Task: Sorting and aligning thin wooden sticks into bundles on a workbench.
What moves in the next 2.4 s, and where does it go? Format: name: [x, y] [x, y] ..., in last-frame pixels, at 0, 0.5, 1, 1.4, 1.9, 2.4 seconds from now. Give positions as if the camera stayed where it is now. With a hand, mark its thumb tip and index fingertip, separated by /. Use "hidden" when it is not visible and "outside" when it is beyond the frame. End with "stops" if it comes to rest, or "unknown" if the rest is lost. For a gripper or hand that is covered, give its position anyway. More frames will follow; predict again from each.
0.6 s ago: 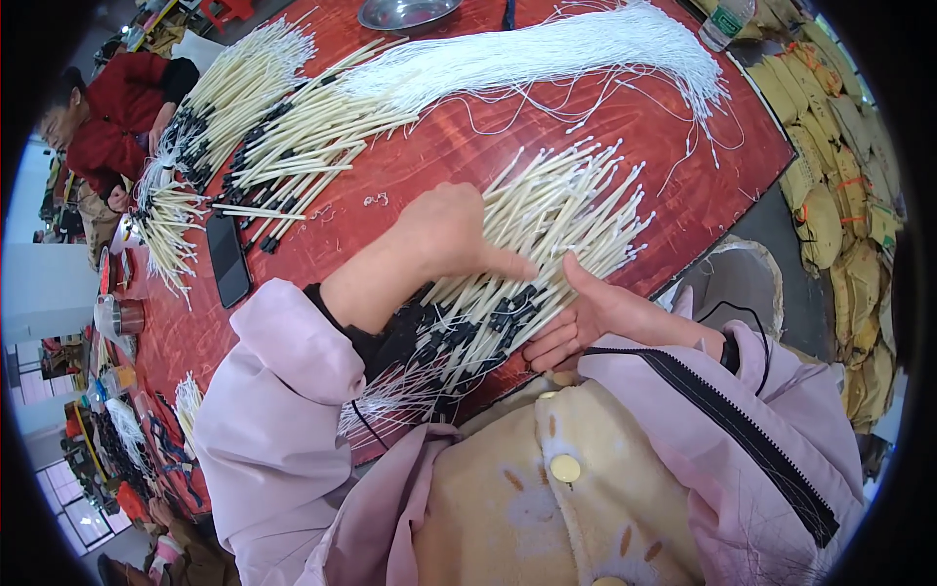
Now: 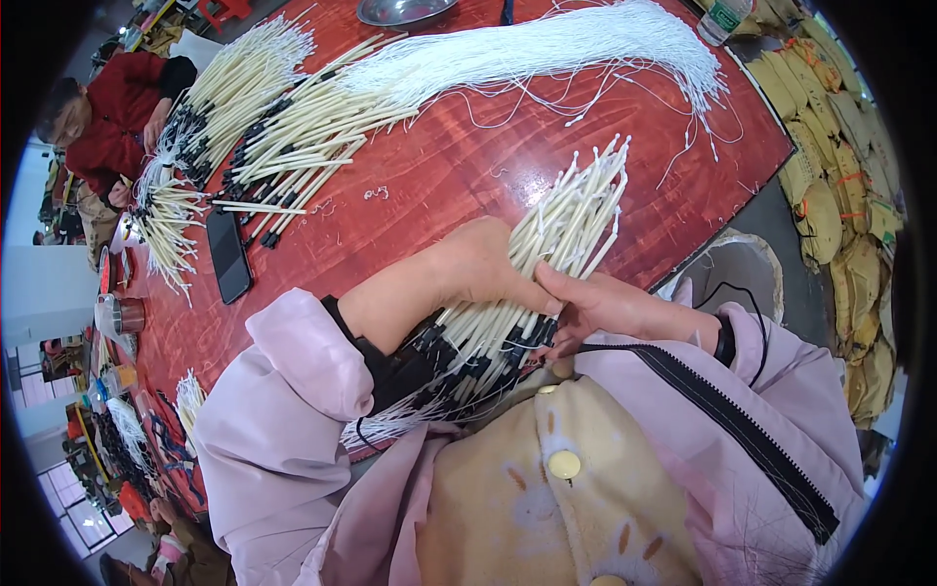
bundle of pale sticks with black tips and white strings: [524, 278] [530, 283] [522, 297] stops
left hand: [558, 310]/[533, 286] [550, 323]/[517, 290] [550, 327]/[538, 305] [551, 330]/[546, 302] [548, 333]/[550, 299] [551, 335]/[554, 305]
right hand: [539, 259]/[523, 318] [530, 280]/[522, 312] [528, 280]/[525, 310] [531, 292]/[518, 309] [527, 298]/[514, 313] [528, 302]/[511, 310]

